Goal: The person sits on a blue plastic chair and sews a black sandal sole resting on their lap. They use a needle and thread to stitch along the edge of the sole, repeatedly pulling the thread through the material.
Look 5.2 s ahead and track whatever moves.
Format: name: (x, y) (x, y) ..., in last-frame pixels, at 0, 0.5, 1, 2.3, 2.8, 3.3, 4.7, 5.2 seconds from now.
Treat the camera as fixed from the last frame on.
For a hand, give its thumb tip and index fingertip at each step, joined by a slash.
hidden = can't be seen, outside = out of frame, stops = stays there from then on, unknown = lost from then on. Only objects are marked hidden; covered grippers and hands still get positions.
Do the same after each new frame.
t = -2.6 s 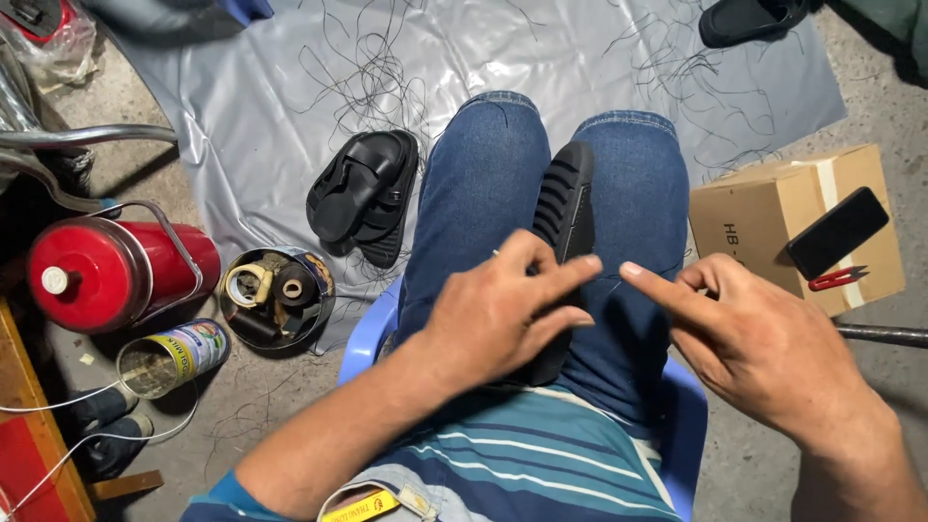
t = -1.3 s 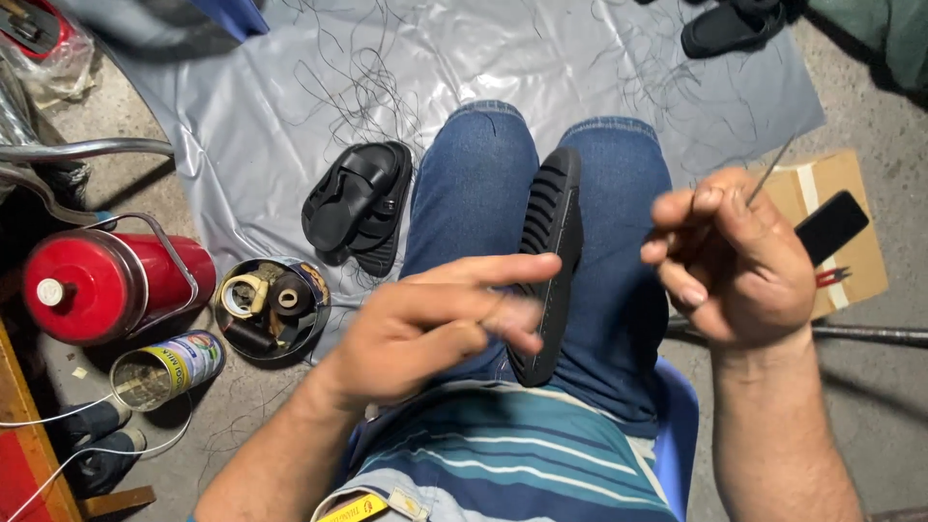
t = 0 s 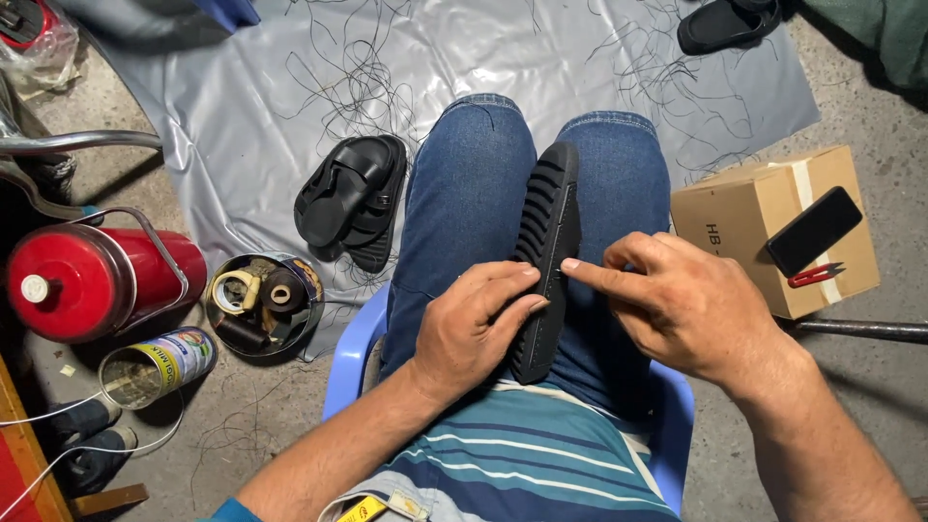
metal sewing needle awl: hidden (558, 272) hidden (585, 272) (638, 311) (791, 169) hidden (549, 259)
black stitching thread: hidden hidden hidden (575, 274) (568, 316) (629, 242) (660, 226) (660, 222)
left hand: (542, 300)/(536, 275) (538, 305)/(536, 279) (479, 300)/(485, 292) (563, 282)/(567, 277) (529, 312)/(535, 286) (521, 331)/(538, 257) (545, 293)/(543, 270) (543, 295)/(547, 268)
right hand: (611, 298)/(567, 266) (590, 289)/(567, 269) (584, 291)/(571, 268) (591, 294)/(577, 275) (593, 315)/(592, 324) (743, 186)/(715, 211) (614, 298)/(570, 255) (583, 276)/(577, 257)

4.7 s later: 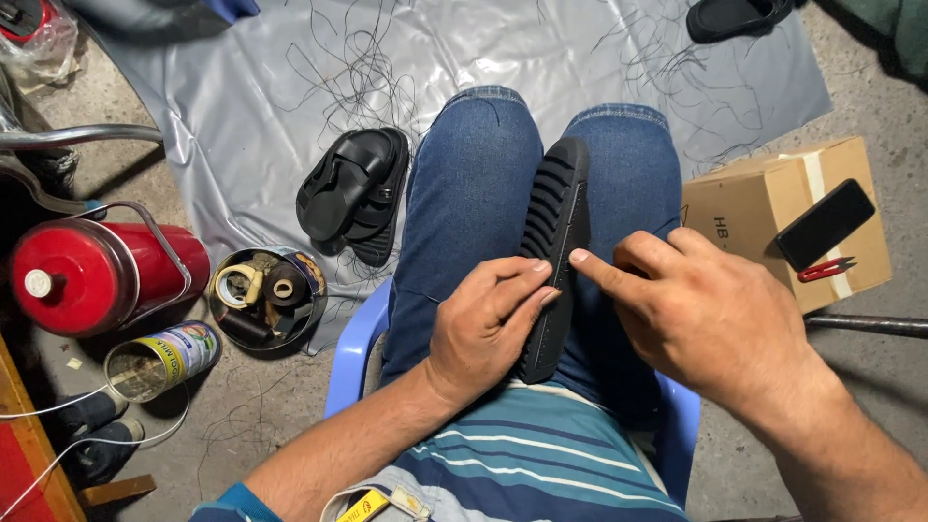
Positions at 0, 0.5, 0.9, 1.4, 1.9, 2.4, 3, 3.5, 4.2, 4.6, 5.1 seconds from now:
metal sewing needle awl: hidden (552, 256) hidden hidden hidden (630, 274) (693, 222) (757, 170) (579, 247) (570, 246) (560, 244)
black stitching thread: (667, 223) (668, 220) (669, 216) (657, 232) (594, 259) (581, 270) (571, 292) (622, 228) hidden hidden hidden
left hand: (548, 291)/(546, 268) (546, 293)/(551, 266) (539, 311)/(557, 296) (531, 291)/(581, 240) (583, 274)/(593, 254) (555, 312)/(562, 296) (548, 314)/(556, 289) (528, 337)/(556, 278) (439, 227)/(438, 200) (551, 287)/(541, 251) (552, 285)/(554, 260)
right hand: (619, 297)/(575, 252) (587, 274)/(581, 255) (598, 289)/(581, 257) (671, 314)/(620, 252) (616, 277)/(607, 244) (601, 286)/(597, 259) (590, 306)/(591, 299) (707, 187)/(686, 195) (644, 286)/(596, 236) (623, 279)/(578, 246) (614, 286)/(581, 245)

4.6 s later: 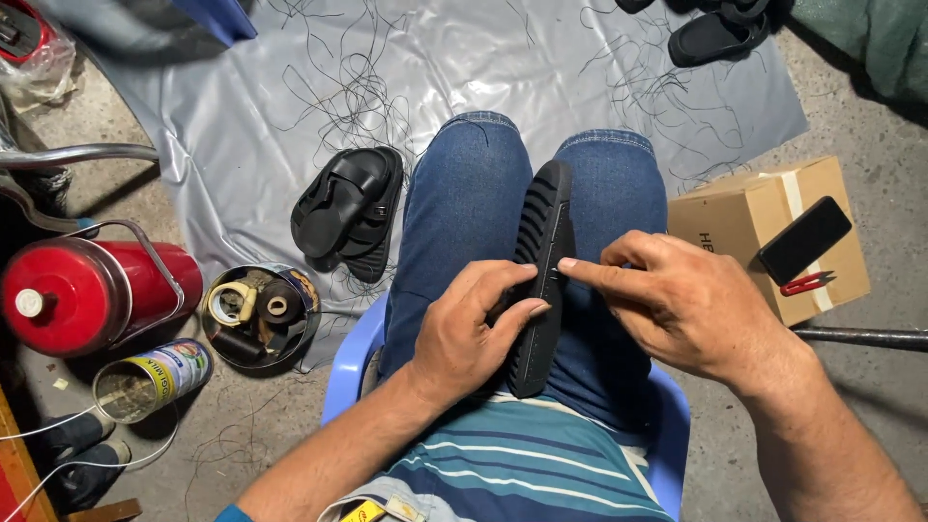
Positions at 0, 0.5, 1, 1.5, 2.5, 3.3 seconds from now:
black sandal with ribbed sole: (539, 278) (543, 276) (541, 273) (544, 276) (534, 276) (539, 298)
metal sewing needle awl: (559, 264) (549, 262) (538, 260) hidden hidden (644, 115)
left hand: (542, 304)/(531, 269) (542, 302)/(544, 278) (490, 296)/(497, 282) (525, 288)/(551, 246) (516, 278)/(527, 271) (473, 361)/(489, 379)
right hand: (610, 295)/(566, 264) (602, 302)/(570, 263) (578, 287)/(568, 262) (587, 297)/(571, 267) (565, 269)/(583, 273) (609, 144)/(601, 160)

